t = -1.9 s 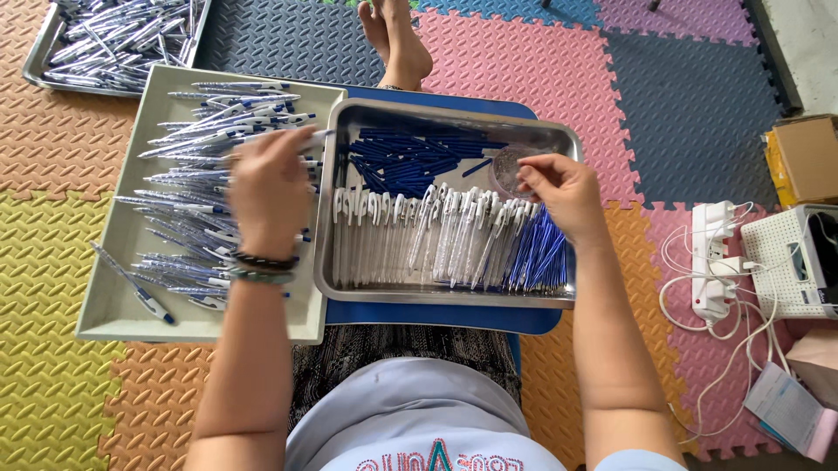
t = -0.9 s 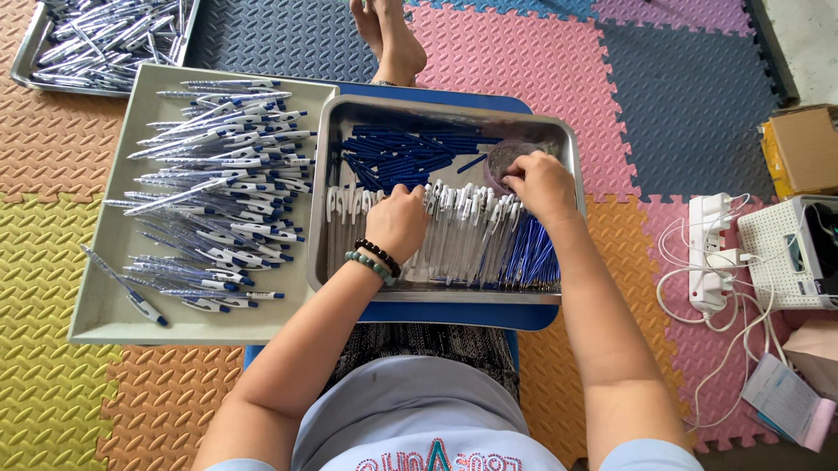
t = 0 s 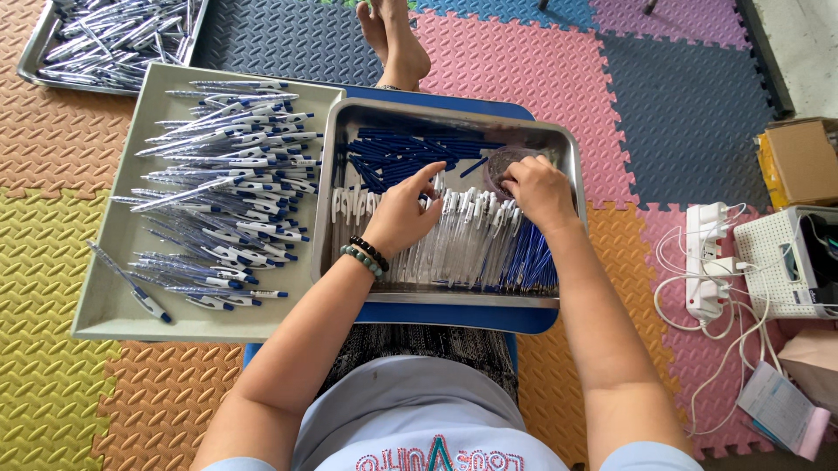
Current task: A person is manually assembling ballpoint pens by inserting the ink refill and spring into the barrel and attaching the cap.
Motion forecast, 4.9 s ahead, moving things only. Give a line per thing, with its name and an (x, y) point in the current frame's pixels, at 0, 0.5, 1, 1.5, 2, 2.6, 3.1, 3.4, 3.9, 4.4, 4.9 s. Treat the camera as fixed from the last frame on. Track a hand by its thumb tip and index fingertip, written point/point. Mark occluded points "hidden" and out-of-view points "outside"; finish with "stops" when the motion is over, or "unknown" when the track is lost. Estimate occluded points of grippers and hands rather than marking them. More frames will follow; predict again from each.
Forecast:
clear pen barrel with white clip: (431, 191) (436, 191) (454, 188) (458, 190) (457, 186) (446, 178) (458, 188) (461, 193) (461, 189) (444, 172) (446, 174)
thin blue ink refill: hidden hidden hidden hidden hidden (538, 229) (550, 174) (521, 156) (474, 171) hidden hidden
dark blue pen plunger cap: (474, 167) (474, 167) (474, 167) (474, 167) (474, 167) (474, 167) (474, 167) (474, 167) (468, 166) (464, 166) (478, 136)
small metal spring: hidden (518, 163) (478, 161) (466, 173) hidden hidden hidden hidden hidden hidden hidden
left hand: (438, 207)/(444, 165) (443, 203)/(449, 163) (453, 208)/(459, 171) (453, 209)/(461, 176) (450, 204)/(456, 168) (445, 191)/(448, 152) (453, 202)/(464, 175) (455, 206)/(469, 179) (454, 205)/(467, 175) (445, 187)/(448, 156) (443, 189)/(448, 158)
right hand: (505, 184)/(510, 179) (518, 165)/(518, 162) (480, 158)/(490, 147) (470, 169)/(479, 161) (523, 178)/(528, 172) (533, 236)/(541, 242) (558, 162)/(587, 141) (543, 145)/(568, 130) (474, 164)/(481, 155) (472, 164)/(471, 166) (481, 128)/(490, 108)

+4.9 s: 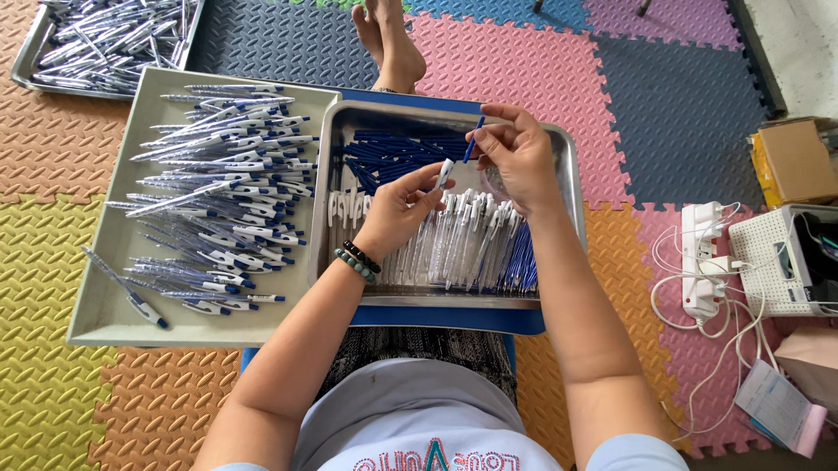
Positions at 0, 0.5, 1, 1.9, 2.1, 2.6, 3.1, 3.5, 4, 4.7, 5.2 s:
clear pen barrel with white clip: (443, 177) (445, 181) (447, 179) (447, 179) (447, 179) (441, 171) (371, 149) (254, 158) (231, 218) stops
dark blue pen plunger cap: (474, 139) (466, 144) (463, 151) (458, 165) (458, 165) (448, 151) hidden hidden hidden hidden hidden
left hand: (440, 191)/(444, 160) (442, 196)/(448, 165) (444, 195)/(451, 165) (438, 194)/(446, 165) (439, 194)/(447, 164) (438, 192)/(438, 151) (372, 171)/(369, 115) (257, 166)/(256, 138) (434, 223)/(427, 200) (433, 223)/(429, 204) (439, 204)/(439, 180)
right hand: (477, 130)/(486, 111) (467, 137)/(478, 120) (460, 150)/(464, 135) (456, 159)/(461, 159) (457, 158)/(462, 159) (484, 161)/(486, 155) (545, 192)/(547, 187) (546, 201)/(550, 195) (520, 183)/(518, 176) (509, 159)/(518, 154) (517, 155)/(523, 142)

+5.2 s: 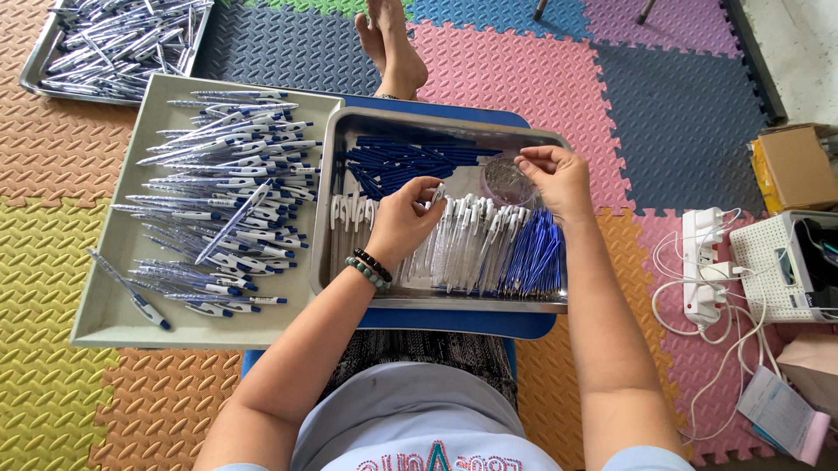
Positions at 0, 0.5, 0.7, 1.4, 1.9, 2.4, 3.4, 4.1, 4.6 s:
clear pen barrel with white clip: (436, 196) (437, 197) (440, 197) (452, 197) (453, 197) (436, 180) (454, 202) (434, 180) (434, 180)
thin blue ink refill: hidden hidden hidden hidden hidden (532, 225) (503, 161) hidden hidden
small metal spring: (516, 158) (519, 160) (518, 157) (461, 183) hidden hidden hidden hidden hidden
left hand: (440, 208)/(440, 185) (439, 207)/(440, 184) (442, 207)/(443, 184) (457, 206)/(456, 186) (452, 206)/(455, 184) (439, 198)/(439, 162) (452, 217)/(458, 187) (436, 198)/(435, 163) (437, 199)/(432, 158)
right hand: (517, 161)/(522, 147) (513, 167)/(526, 147) (519, 164)/(528, 148) (462, 187)/(468, 165) (525, 230)/(533, 235) (520, 231)/(524, 230) (530, 143)/(546, 135) (467, 164)/(467, 159) (460, 169)/(463, 159)

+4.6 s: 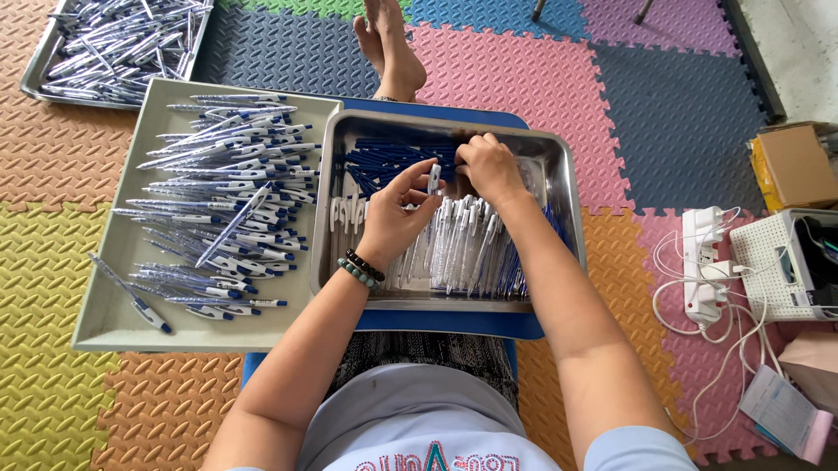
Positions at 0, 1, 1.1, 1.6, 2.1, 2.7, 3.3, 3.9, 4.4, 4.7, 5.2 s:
clear pen barrel with white clip: (433, 182) (442, 188) (442, 188) (444, 186) (446, 185) (444, 188) (447, 188) (289, 146) hidden hidden hidden
dark blue pen plunger cap: (460, 160) (456, 152) (455, 153) (454, 160) (455, 171) (453, 176) (456, 177) hidden hidden hidden hidden
left hand: (437, 201)/(432, 160) (438, 206)/(441, 173) (439, 206)/(441, 174) (440, 204)/(443, 173) (441, 203)/(443, 173) (441, 203)/(443, 174) (442, 204)/(448, 175) (292, 160)/(304, 136) (383, 188)/(397, 176) (450, 241)/(443, 216) (441, 221)/(442, 186)
right hand: (459, 171)/(463, 161) (453, 159)/(463, 134) (450, 162)/(457, 135) (452, 161)/(454, 149) (458, 162)/(459, 163) (451, 170)/(457, 173) (456, 171)/(462, 171) (514, 182)/(516, 176) (503, 192)/(503, 185) (508, 199)/(504, 185) (512, 191)/(507, 165)

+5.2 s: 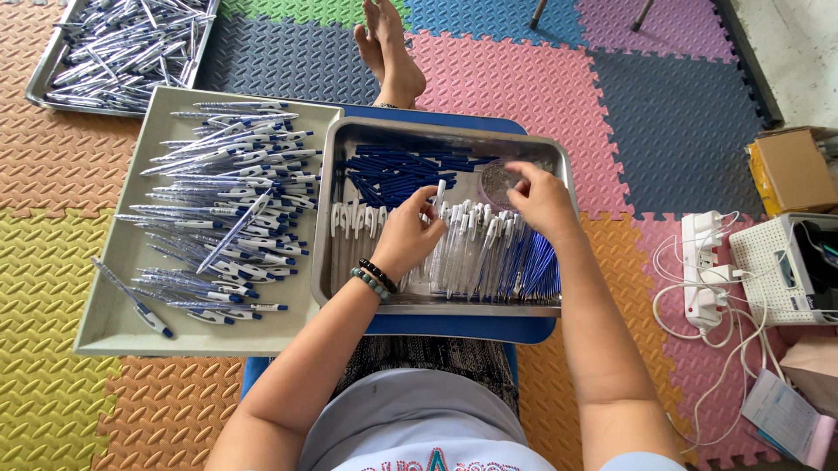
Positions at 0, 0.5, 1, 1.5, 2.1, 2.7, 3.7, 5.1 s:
clear pen barrel with white clip: (439, 196) (443, 192) (455, 200) (458, 206) (451, 196) (453, 197) (462, 209) (429, 180)
thin blue ink refill: hidden hidden hidden hidden hidden (530, 236) (487, 173) hidden
small metal spring: hidden (507, 181) (477, 173) (470, 190) hidden hidden hidden hidden
left hand: (438, 226)/(439, 192) (436, 219)/(440, 194) (444, 223)/(452, 198) (447, 226)/(456, 203) (443, 222)/(452, 195) (443, 225)/(453, 191) (450, 230)/(461, 202) (426, 211)/(422, 163)
right hand: (509, 196)/(504, 170) (510, 191)/(508, 177) (479, 173)/(487, 165) (468, 189)/(474, 183) (518, 242)/(529, 248) (518, 246)/(521, 247) (488, 172)/(503, 154) (451, 177)/(455, 148)

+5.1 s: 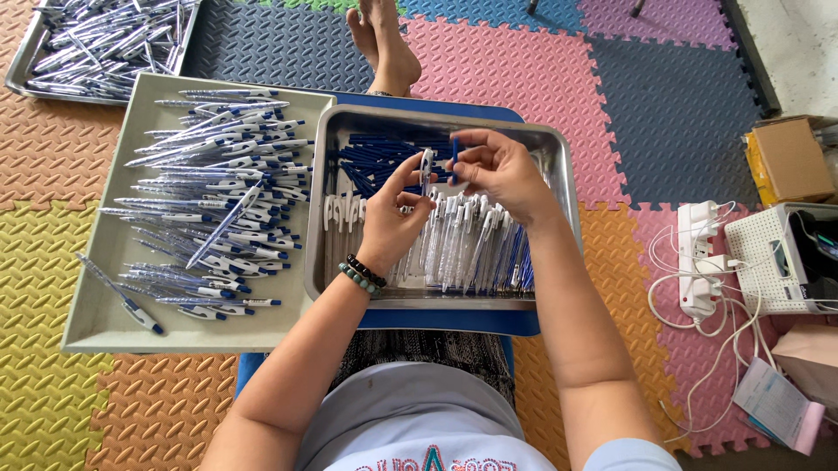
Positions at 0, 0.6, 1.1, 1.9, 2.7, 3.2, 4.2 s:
clear pen barrel with white clip: (426, 170) (439, 181) (452, 190) stops
dark blue pen plunger cap: (454, 161) (468, 160) (472, 157) (469, 154) (464, 165) stops
left hand: (423, 203)/(419, 153) (430, 206)/(436, 166) (443, 217)/(451, 178) stops
right hand: (449, 167)/(453, 137) (471, 164)/(468, 153) (470, 151)/(473, 134) (464, 157)/(471, 141) (461, 159)/(465, 156) (463, 163)/(469, 163) (469, 168)/(470, 155)

